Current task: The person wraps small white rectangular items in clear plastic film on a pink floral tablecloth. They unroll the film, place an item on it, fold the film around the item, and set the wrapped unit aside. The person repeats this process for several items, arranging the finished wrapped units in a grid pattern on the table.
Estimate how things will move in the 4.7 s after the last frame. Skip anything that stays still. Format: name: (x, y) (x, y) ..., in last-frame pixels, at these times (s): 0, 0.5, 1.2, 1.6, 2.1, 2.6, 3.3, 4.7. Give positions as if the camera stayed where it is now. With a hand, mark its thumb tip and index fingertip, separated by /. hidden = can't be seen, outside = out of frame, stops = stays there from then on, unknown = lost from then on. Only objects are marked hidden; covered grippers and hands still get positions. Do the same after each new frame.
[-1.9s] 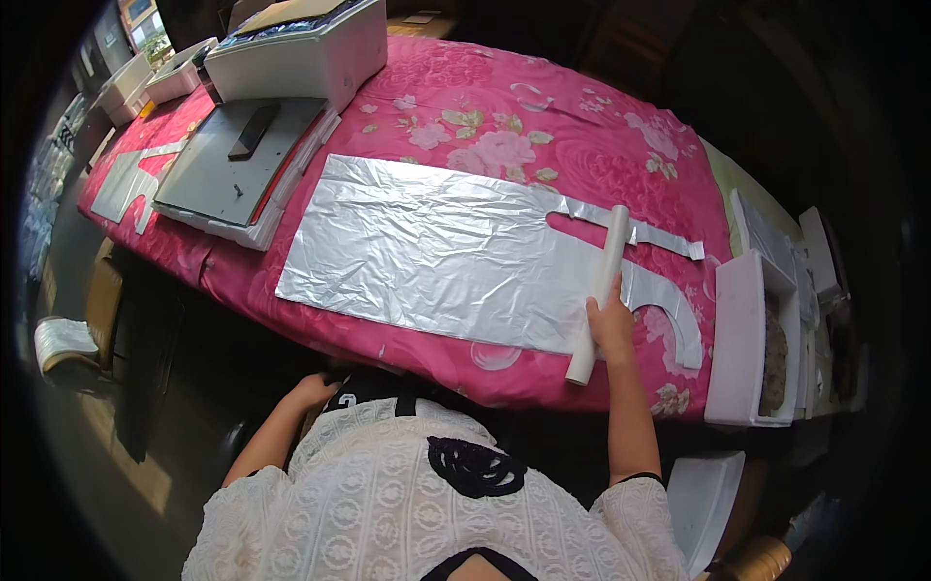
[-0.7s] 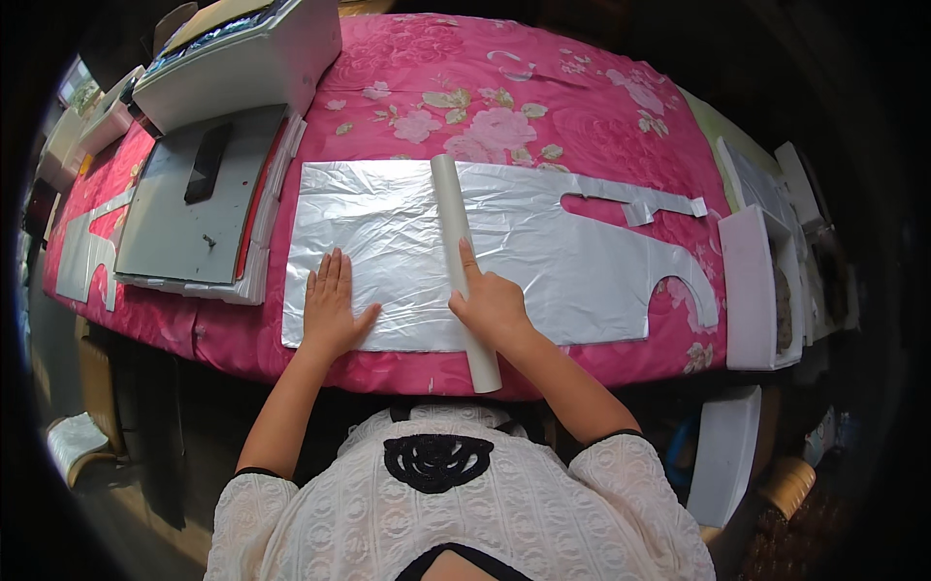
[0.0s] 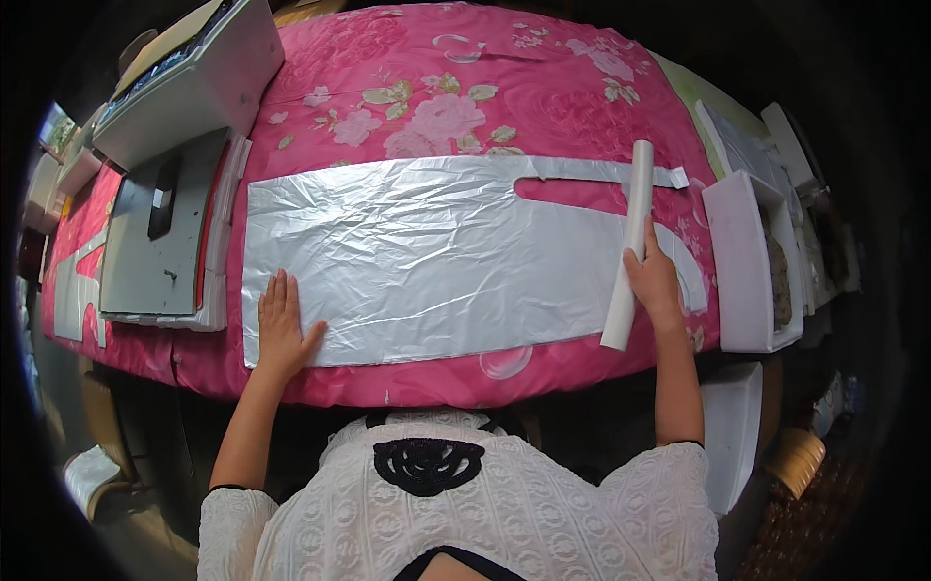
white plastic pipe roller: (633, 244) (437, 289) (489, 284) (489, 280) (498, 282) (506, 281) stops
thin translucent white plastic apron: (458, 259) (458, 259) (499, 262) (468, 261) (416, 265) (425, 257) (448, 244) (401, 252)
left hand: (320, 323)/(288, 277) (448, 335)/(434, 267) (515, 335)/(513, 280) (467, 292)/(473, 292) (304, 286)/(307, 290) (459, 280)/(467, 236) (486, 292)/(481, 243) (343, 250)/(318, 214)
right hand: (627, 254)/(650, 216) (487, 287)/(498, 247) (672, 260)/(677, 256) (449, 346)/(454, 324) (502, 375)/(524, 372) (510, 368)/(534, 370) (642, 153)/(630, 142) (622, 153)/(644, 131)

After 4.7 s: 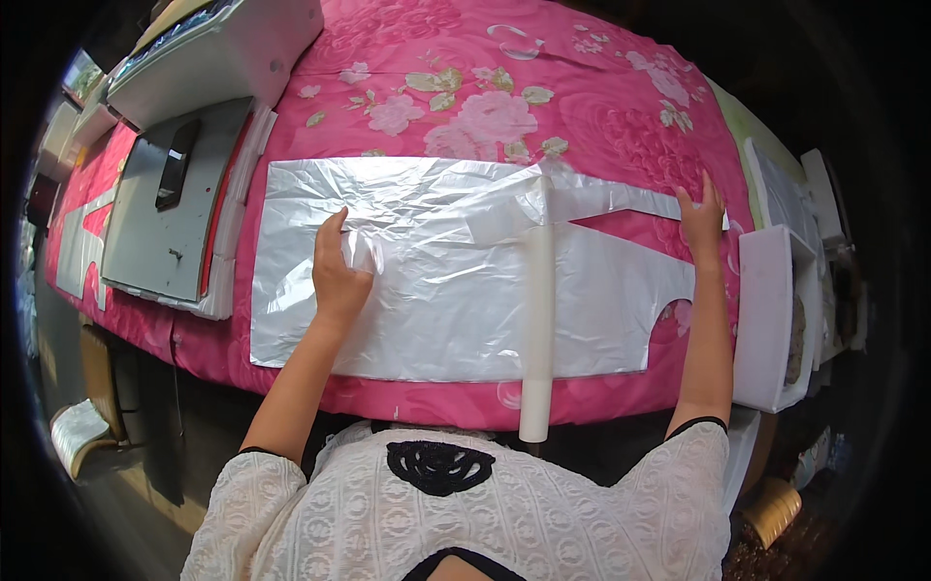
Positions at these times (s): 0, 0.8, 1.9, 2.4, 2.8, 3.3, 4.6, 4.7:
white plastic pipe roller: (540, 308) (540, 308) (534, 306) (523, 306) (367, 316) (284, 293) (372, 338) (371, 349)
thin translucent white plastic apron: (429, 264) (420, 267) (411, 268) (378, 282) (340, 277) (280, 263) (390, 295) (398, 292)
left hand: (365, 250)/(342, 209) (363, 236)/(351, 187) (353, 262)/(360, 243) (285, 318)/(282, 302) (262, 373)/(257, 358) (301, 393)/(269, 368) (343, 399)/(360, 409) (343, 414)/(357, 418)
right hand: (670, 188)/(695, 167) (714, 236)/(711, 238) (504, 337)/(505, 304) (526, 363)/(515, 320) (333, 424)/(305, 393) (256, 303)/(241, 263) (421, 197)/(431, 193) (467, 177)/(470, 173)

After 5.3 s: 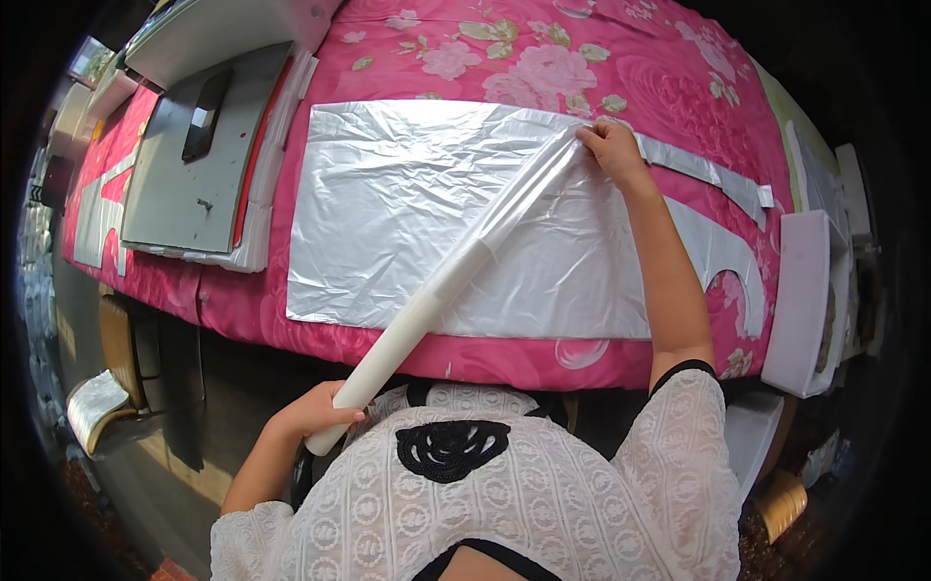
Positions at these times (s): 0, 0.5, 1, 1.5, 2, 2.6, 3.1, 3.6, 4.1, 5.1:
white plastic pipe roller: (403, 343) (481, 293) (497, 245) (627, 189) (506, 227) (507, 149) stops
thin translucent white plastic apron: (502, 221) (518, 209) (516, 199) (504, 222) (495, 257) (495, 256) (495, 274) (499, 228) (503, 229) (509, 241)
left hand: (364, 418)/(369, 405) (397, 326)/(405, 282) (483, 364)/(498, 293) (491, 373)/(508, 299) (500, 390)/(513, 330) (458, 371)/(480, 355) (471, 312)/(485, 280) (495, 309)/(498, 248) (479, 265)/(484, 259) (482, 246)/(472, 191)
right hand: (578, 133)/(581, 143) (566, 131)/(567, 138) (557, 124)/(560, 126) (638, 215)/(646, 182) (541, 239)/(520, 205) (528, 323)/(496, 292) (523, 293)/(506, 279) (515, 254)/(525, 245) (528, 244)/(509, 218) (529, 247)/(532, 265)

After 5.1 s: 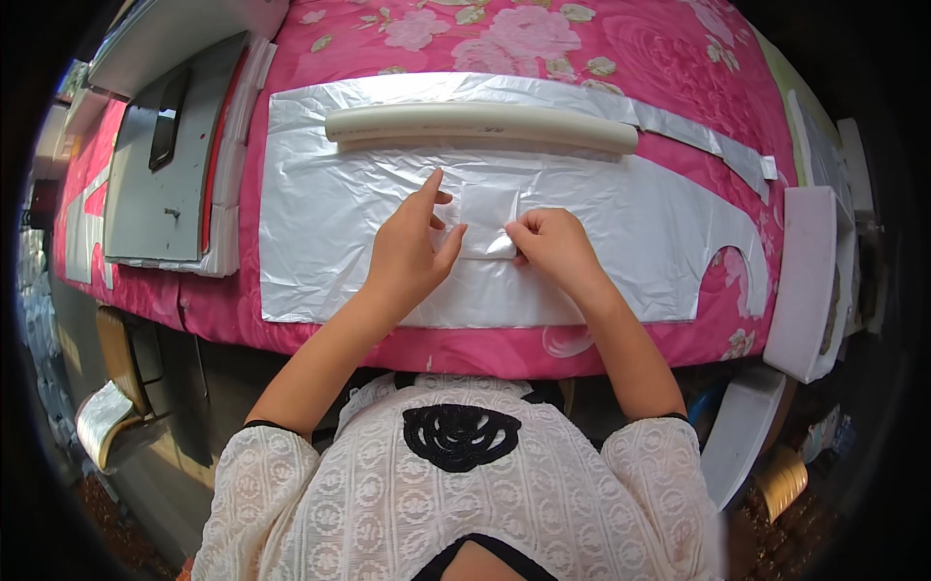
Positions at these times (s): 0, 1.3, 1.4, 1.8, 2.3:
thin translucent white plastic apron: (489, 221) (373, 359) (373, 356) (374, 345) (304, 90)
left hand: (458, 228)/(443, 170) (378, 368)/(395, 364) (383, 377)/(390, 370) (370, 356)/(370, 345) (286, 83)/(285, 73)
right hand: (511, 227)/(515, 245) (361, 368)/(354, 314) (360, 389)/(345, 345) (394, 352)/(395, 341) (433, 354)/(427, 345)

